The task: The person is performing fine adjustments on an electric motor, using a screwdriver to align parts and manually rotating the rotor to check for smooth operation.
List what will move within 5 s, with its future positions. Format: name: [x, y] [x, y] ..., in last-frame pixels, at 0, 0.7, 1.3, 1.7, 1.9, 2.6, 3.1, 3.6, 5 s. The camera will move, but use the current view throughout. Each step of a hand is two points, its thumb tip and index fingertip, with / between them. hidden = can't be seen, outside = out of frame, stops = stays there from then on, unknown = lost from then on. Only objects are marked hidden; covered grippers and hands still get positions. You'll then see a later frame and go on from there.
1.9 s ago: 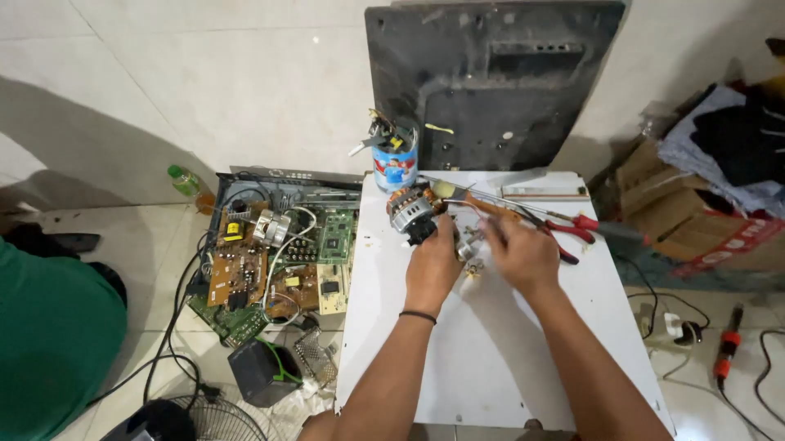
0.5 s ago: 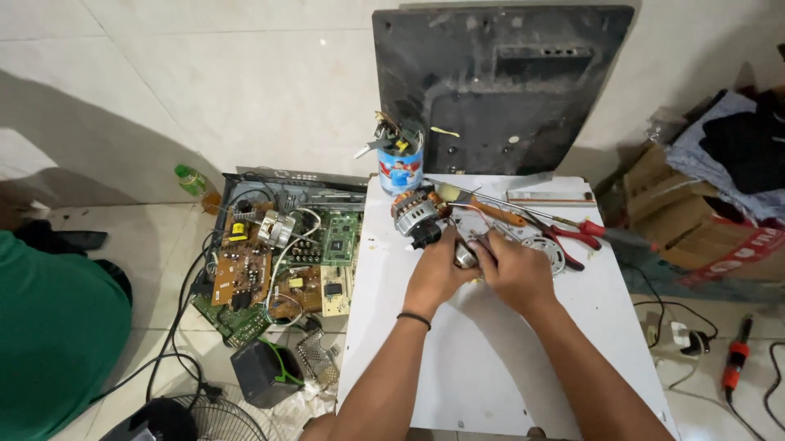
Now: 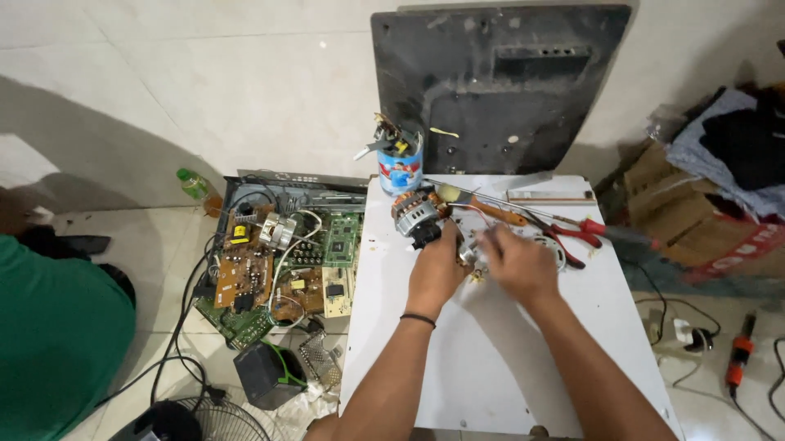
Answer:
folded brown sandpaper: [486, 240] [500, 228] [484, 240] [482, 242] [482, 241] [487, 240] [499, 227] [501, 227] [487, 239]
left hand: [467, 267]/[456, 240] [450, 252]/[451, 228] [449, 249]/[453, 226] [447, 248]/[452, 231] [449, 246]/[454, 231] [445, 243]/[453, 225] [444, 244]/[453, 222] [445, 243]/[454, 227] [449, 253]/[458, 232]
right hand: [481, 242]/[499, 247] [487, 227]/[507, 237] [478, 244]/[493, 250] [474, 247]/[491, 250] [474, 244]/[490, 246] [481, 242]/[496, 252] [492, 231]/[509, 243] [490, 231]/[508, 243] [477, 242]/[496, 248]

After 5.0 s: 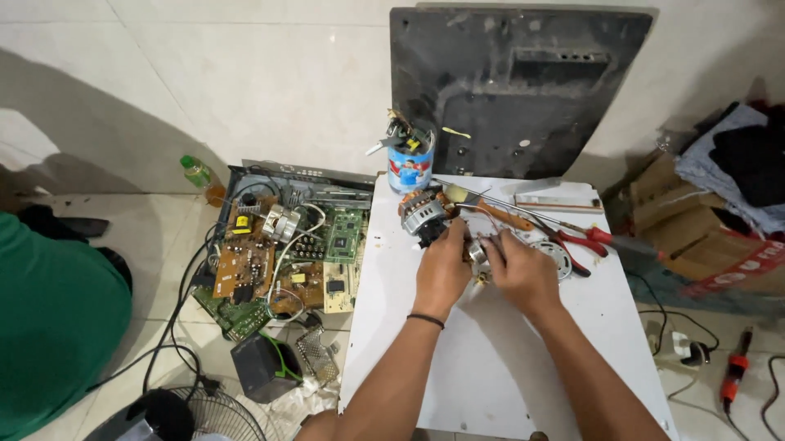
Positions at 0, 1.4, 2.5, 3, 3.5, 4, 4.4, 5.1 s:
folded brown sandpaper: [493, 243] [505, 230] [499, 235] [513, 226] [505, 234] [492, 240] [507, 231] [502, 236]
right hand: [483, 245]/[502, 252] [497, 230]/[518, 241] [491, 233]/[510, 248] [503, 225]/[520, 235] [497, 230]/[510, 243] [489, 246]/[502, 241] [500, 230]/[517, 242] [493, 233]/[505, 245]

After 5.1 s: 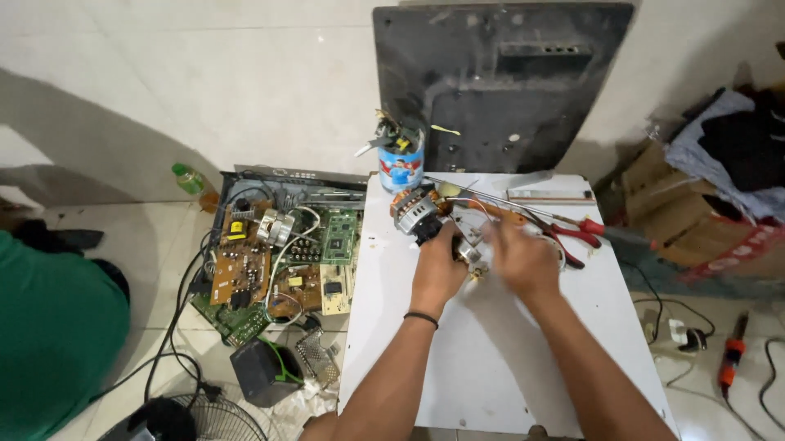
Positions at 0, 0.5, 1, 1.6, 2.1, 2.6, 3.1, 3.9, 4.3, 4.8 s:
folded brown sandpaper: [494, 230] [536, 227] [525, 239] [519, 239] stops
left hand: [456, 259]/[461, 236] [460, 256]/[465, 237] [468, 244]/[465, 238] [469, 244]/[464, 239] [466, 249]/[465, 240] [474, 261]/[470, 249] [478, 264]/[472, 253] [473, 251]/[470, 245] [474, 254]/[471, 244] [490, 266]/[480, 244]
right hand: [485, 228]/[498, 240] [530, 206]/[533, 228] [517, 213]/[516, 241] [510, 217]/[511, 246] [507, 229]/[508, 234] [501, 236]/[502, 229] [501, 238]/[501, 233] [498, 240]/[504, 234] [495, 242]/[501, 239] [498, 235]/[506, 242]

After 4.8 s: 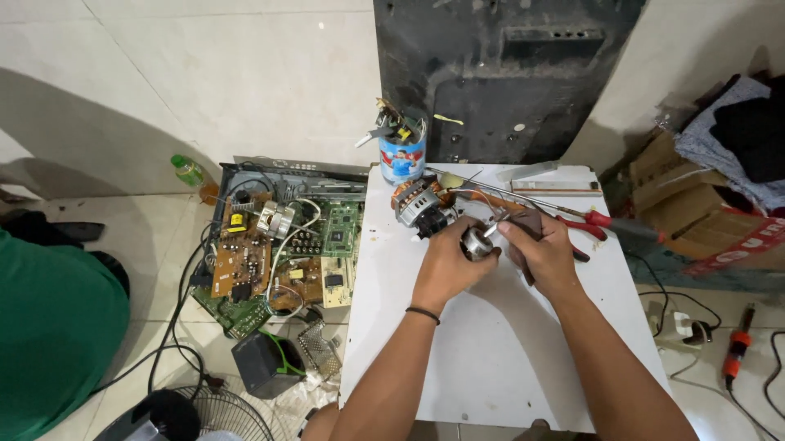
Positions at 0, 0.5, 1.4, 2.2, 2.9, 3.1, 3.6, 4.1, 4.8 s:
silver motor rotor with shaft: [476, 243] [480, 243] [465, 235] [446, 223] [469, 237] [468, 240] [458, 238] stops
folded brown sandpaper: [522, 234] [526, 233] [526, 208] [489, 225] [482, 239] [486, 224] [486, 235] [483, 233] [476, 235]
left hand: [493, 256]/[483, 234] [500, 257]/[485, 237] [483, 241]/[470, 243] [442, 212]/[457, 217] [453, 221]/[472, 232] [444, 220]/[477, 235] [430, 223]/[462, 231] [440, 222]/[472, 230] [435, 227]/[464, 236]
right hand: [501, 224]/[509, 232] [505, 221]/[513, 241] [524, 209]/[566, 170] [481, 233]/[492, 213] [471, 234]/[485, 224] [481, 223]/[494, 217] [478, 222]/[483, 224] [474, 226]/[480, 225] [470, 230]/[483, 218]

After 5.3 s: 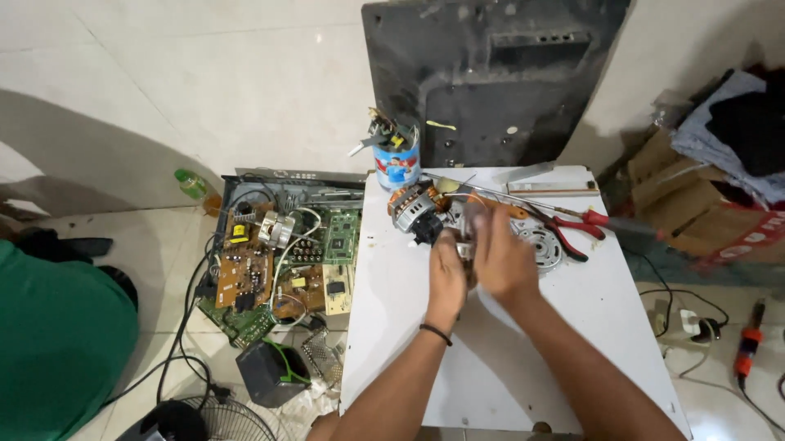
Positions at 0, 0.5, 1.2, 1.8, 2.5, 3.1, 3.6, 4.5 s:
silver motor rotor with shaft: [464, 251] [462, 253] [455, 248] [457, 244] [448, 237] [459, 236] [469, 247] [467, 248]
folded brown sandpaper: [478, 228] [478, 224] [503, 229] [506, 228] [507, 227] [488, 239] [483, 221] [482, 222]
left hand: [444, 238]/[475, 252] [439, 236]/[470, 246] [440, 226]/[464, 239] [450, 228]/[460, 227] [444, 224]/[452, 218] [449, 222]/[460, 218] [458, 234]/[474, 243] [444, 232]/[469, 244]
right hand: [474, 222]/[486, 212] [472, 220]/[486, 216] [502, 216]/[497, 216] [513, 208]/[507, 220] [512, 204]/[509, 219] [479, 229]/[487, 222] [481, 218]/[495, 216] [482, 217]/[497, 212]

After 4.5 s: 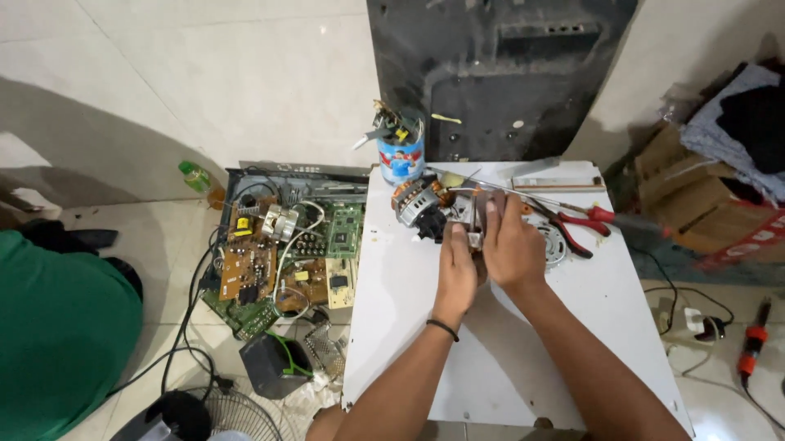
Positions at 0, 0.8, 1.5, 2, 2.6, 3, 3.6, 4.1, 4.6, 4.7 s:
folded brown sandpaper: [489, 214] [486, 225] [489, 224] [486, 219] [485, 228] [490, 214] [505, 222] [493, 237] [486, 219] [486, 218]
left hand: [450, 224]/[476, 236] [459, 220]/[477, 241] [459, 221]/[477, 233] [460, 222]/[465, 216] [454, 222]/[478, 229] [455, 225]/[471, 229] [457, 217]/[470, 225] [448, 221]/[460, 212] [447, 230]/[475, 240] [451, 230]/[475, 239]
right hand: [490, 209]/[505, 205] [483, 221]/[497, 220] [484, 218]/[498, 212] [486, 215]/[498, 210] [481, 223]/[492, 219] [489, 212]/[501, 210] [506, 213]/[510, 209] [485, 224]/[495, 211] [481, 217]/[499, 208] [483, 222]/[507, 203]

